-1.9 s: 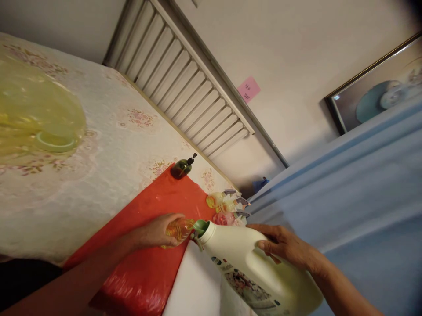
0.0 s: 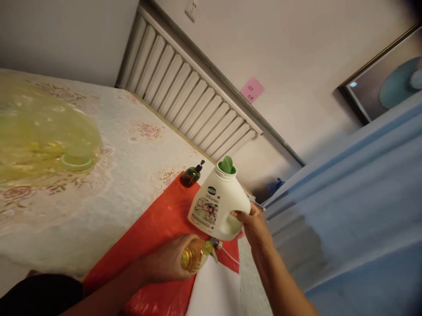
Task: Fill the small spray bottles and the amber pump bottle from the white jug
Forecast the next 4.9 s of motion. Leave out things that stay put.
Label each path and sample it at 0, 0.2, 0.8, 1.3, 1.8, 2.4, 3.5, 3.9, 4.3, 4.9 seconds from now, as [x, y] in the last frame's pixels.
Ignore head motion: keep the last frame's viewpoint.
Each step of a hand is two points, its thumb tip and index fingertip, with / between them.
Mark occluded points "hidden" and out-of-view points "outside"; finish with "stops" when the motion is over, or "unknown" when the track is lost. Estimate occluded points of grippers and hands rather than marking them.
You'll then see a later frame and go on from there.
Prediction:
white jug with green spout: [220, 204] [200, 200] [183, 206] stops
small yellow spray bottle: hidden [196, 258] [194, 256] [191, 256] [191, 263] [192, 265] stops
grey trigger spray head with tube: [216, 245] [216, 245] [213, 243] [221, 244] [271, 250] [289, 253] [217, 266] [213, 256] [218, 257] [220, 257]
right hand: [238, 216]/[236, 205] [221, 213]/[218, 203] [218, 240]/[215, 230] [227, 244]/[222, 243] [260, 249]/[254, 236] [261, 238]/[256, 224] [205, 264]/[207, 255] [199, 262]/[206, 248] [207, 267]/[207, 254] [203, 263]/[206, 253]

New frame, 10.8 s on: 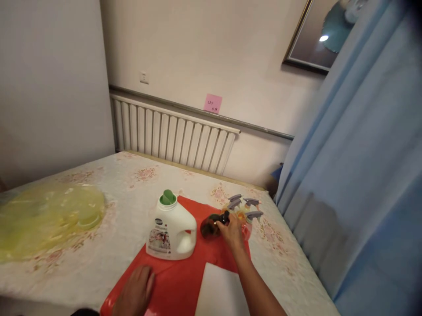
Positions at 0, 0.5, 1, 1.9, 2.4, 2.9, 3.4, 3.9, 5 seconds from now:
dark amber pump bottle: [211, 227] [186, 284] [174, 289] [176, 287] [175, 287] [177, 287] stops
black pump head with tube: [224, 217] [202, 265] [182, 278] [178, 274] [179, 273] [182, 271] [195, 264] [204, 262] [218, 257]
left hand: [153, 275]/[153, 274] [154, 274]/[153, 278] [177, 296]/[177, 266] [179, 290]/[182, 267] [180, 291]/[181, 268] [180, 292]/[181, 266] [179, 295]/[179, 265] [180, 295]/[178, 264] [181, 292]/[178, 263]
right hand: [219, 221]/[221, 219] [199, 275]/[199, 274] [182, 289]/[177, 281] [178, 289]/[174, 277] [178, 287]/[174, 276] [178, 285]/[175, 273] [187, 275]/[190, 257] [194, 270]/[199, 255] [211, 259]/[214, 254]

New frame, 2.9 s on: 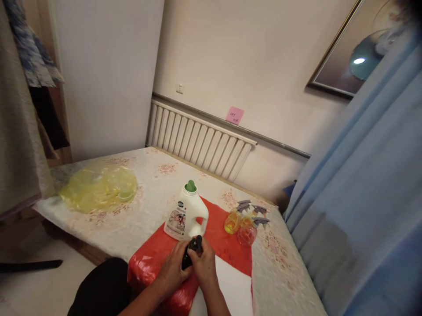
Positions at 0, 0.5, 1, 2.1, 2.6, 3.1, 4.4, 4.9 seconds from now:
black pump head with tube: [196, 243] [208, 239] [214, 239] [225, 241] [225, 241] [247, 242] [222, 247] [222, 247]
right hand: [192, 252]/[191, 243] [201, 244]/[203, 234] [207, 242]/[211, 234] [220, 240]/[222, 239] [220, 242]/[222, 236] [242, 239]/[245, 234] [225, 249]/[227, 244] unknown

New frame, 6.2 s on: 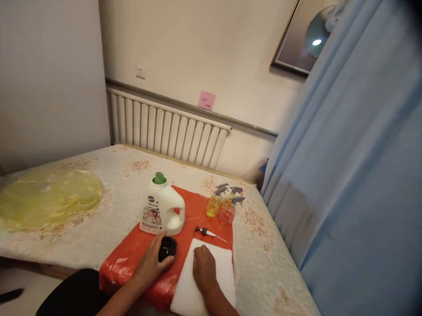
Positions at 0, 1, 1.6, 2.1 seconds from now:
left hand: [169, 252]/[166, 231] [164, 264]/[158, 238] stops

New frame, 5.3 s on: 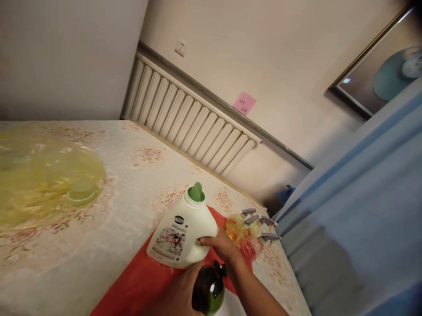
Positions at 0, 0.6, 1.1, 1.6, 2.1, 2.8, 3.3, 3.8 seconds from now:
white jug with green spout: [183, 231] [205, 186] [274, 262] [281, 315] outside outside outside outside
dark amber pump bottle: [208, 291] hidden hidden hidden [201, 270] stops
right hand: [199, 241]/[197, 228] [221, 197]/[223, 196] [294, 254]/[297, 255] outside outside [293, 310]/[280, 306] [290, 303]/[278, 300] [288, 300]/[276, 295]

